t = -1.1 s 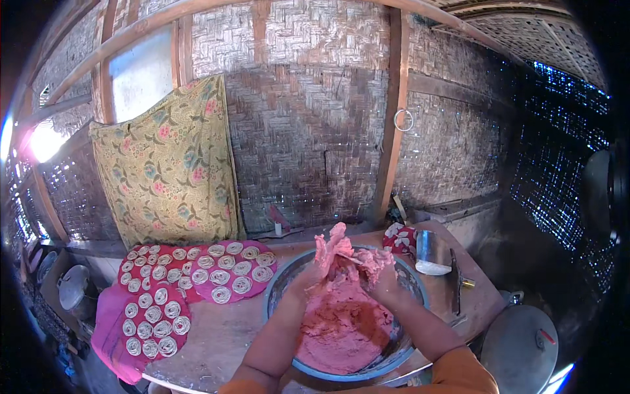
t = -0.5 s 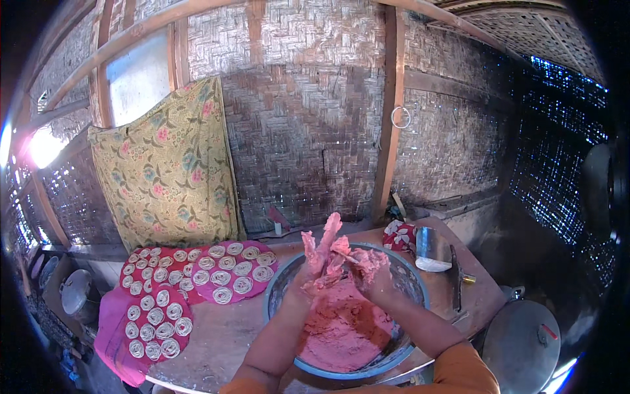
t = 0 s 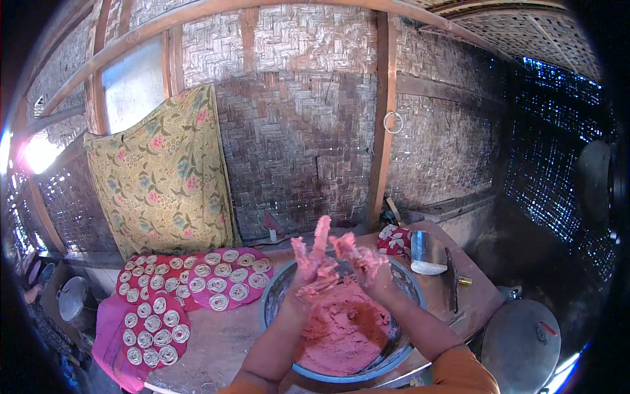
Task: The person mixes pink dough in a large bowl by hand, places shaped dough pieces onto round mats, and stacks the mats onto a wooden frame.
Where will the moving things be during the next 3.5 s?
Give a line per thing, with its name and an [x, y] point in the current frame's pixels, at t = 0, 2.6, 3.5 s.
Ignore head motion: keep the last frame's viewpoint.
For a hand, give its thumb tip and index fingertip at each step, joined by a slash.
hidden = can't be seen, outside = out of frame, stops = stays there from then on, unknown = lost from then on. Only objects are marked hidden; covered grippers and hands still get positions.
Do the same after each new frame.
dough-covered spatula with purple handle: [348, 252] [330, 265] [352, 251]
left hand: [293, 239]/[328, 222] [324, 264]/[337, 247] [308, 237]/[354, 244]
right hand: [355, 263]/[351, 252] [353, 278]/[345, 263] [359, 264]/[359, 264]

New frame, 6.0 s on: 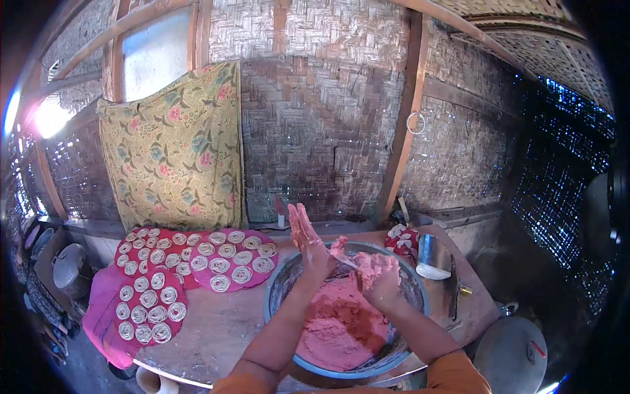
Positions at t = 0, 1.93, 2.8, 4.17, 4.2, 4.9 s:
dough-covered spatula with purple handle: [345, 257] [344, 272] [339, 264] [368, 245] [369, 243] [359, 248]
left hand: [345, 237]/[298, 207] [352, 290]/[353, 226] [306, 228]/[342, 217] [317, 232]/[329, 213] [317, 232]/[329, 213] [303, 229]/[327, 222]
right hand: [362, 268]/[360, 254] [356, 282]/[350, 268] [352, 276]/[345, 261] [371, 256]/[366, 234] [373, 255]/[366, 232] [369, 259]/[359, 239]

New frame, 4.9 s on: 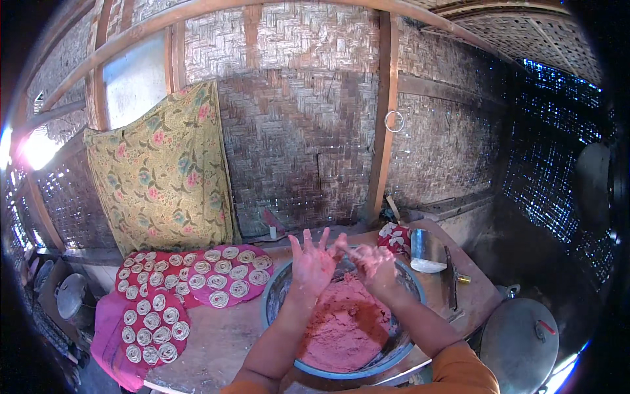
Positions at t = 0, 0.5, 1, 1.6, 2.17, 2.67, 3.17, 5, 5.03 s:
dough-covered spatula with purple handle: [349, 250] [349, 253] [336, 262] [338, 258] [346, 258] [329, 269] [332, 267] [363, 244] [370, 240]
left hand: [292, 237]/[314, 227] [273, 233]/[281, 214] [280, 238]/[285, 214] [298, 238]/[306, 214] [261, 231]/[283, 214] [273, 234]/[290, 214] [274, 230]/[303, 214] [299, 238]/[319, 222] [299, 238]/[321, 223]
right hand: [360, 259]/[348, 241] [354, 265]/[344, 253] [349, 275]/[335, 260] [351, 273]/[338, 254] [355, 269]/[344, 257] [346, 283]/[338, 271] [346, 277]/[338, 267] [358, 260]/[357, 253] [361, 256]/[361, 250]

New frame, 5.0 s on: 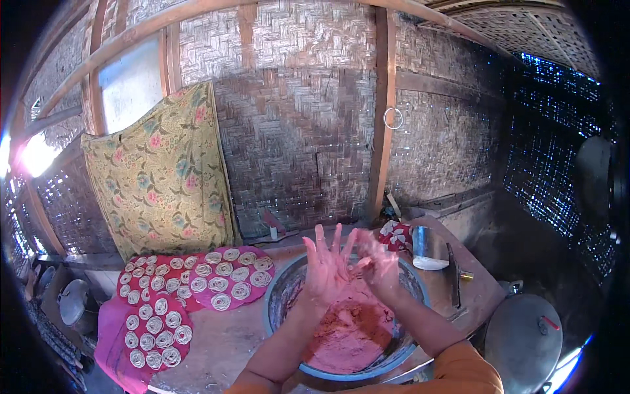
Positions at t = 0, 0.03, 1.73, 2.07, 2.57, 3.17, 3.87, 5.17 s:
dough-covered spatula with purple handle: [366, 243] [374, 239] [363, 245] [383, 260] [384, 270] [388, 274] [395, 280] [390, 268]
left hand: [302, 239]/[322, 222] [301, 239]/[323, 223] [344, 269]/[346, 260] [356, 288]/[360, 274] [358, 292]/[365, 279] [360, 293]/[363, 286] [364, 301]/[370, 287] [367, 287]/[369, 284]
right hand: [362, 260]/[361, 253] [364, 256]/[364, 250] [423, 222]/[373, 222] [414, 223]/[369, 228] [405, 227]/[361, 235] [391, 232]/[351, 249] [393, 233]/[361, 250] [423, 224]/[380, 227]

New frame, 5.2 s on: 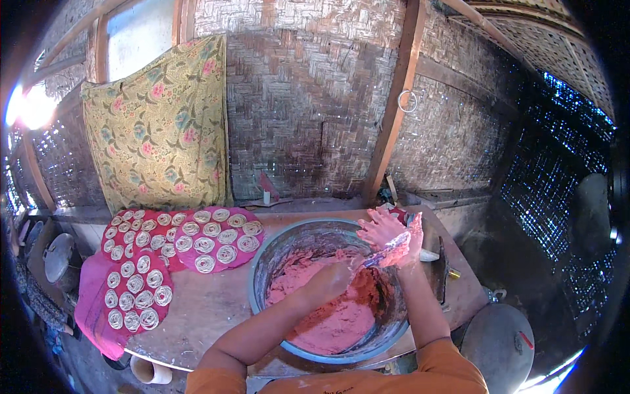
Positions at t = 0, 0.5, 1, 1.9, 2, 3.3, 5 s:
dough-covered spatula with purple handle: [384, 252] [389, 261] [361, 221] [393, 260] [366, 231] [368, 221] [326, 196]
left hand: [358, 267]/[360, 264] [358, 282]/[362, 270] [337, 249]/[340, 238] [369, 274]/[370, 256] [357, 258]/[363, 260] [339, 245]/[338, 240] [320, 232]/[319, 231]
right hand: [423, 212]/[380, 208] [412, 221]/[367, 214] [433, 214]/[391, 207] [430, 215]/[398, 199] [447, 215]/[421, 193] [430, 211]/[393, 198] [368, 232]/[364, 211]

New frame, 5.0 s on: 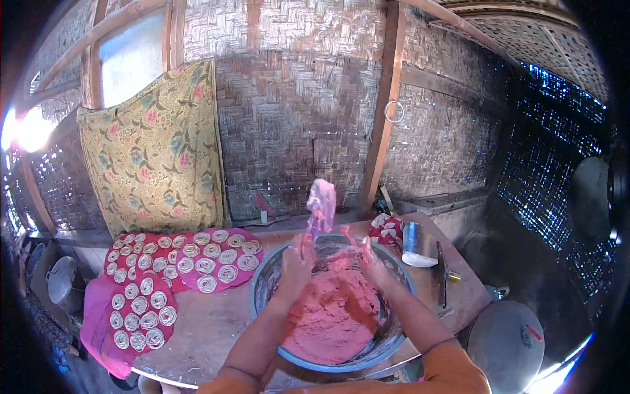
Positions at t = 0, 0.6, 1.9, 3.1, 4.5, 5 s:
dough-covered spatula with purple handle: [318, 213] [347, 234] [351, 241] [352, 242] [351, 231] [359, 243]
left hand: [314, 247]/[314, 247] [329, 255]/[336, 261] [334, 261]/[341, 264] [323, 266]/[322, 262] [331, 257]/[328, 257] [336, 271]/[338, 257]
right hand: [363, 243]/[356, 224] [351, 253]/[354, 230] [393, 223]/[358, 219] [358, 271]/[349, 233] [369, 234]/[347, 232] [372, 236]/[340, 238]

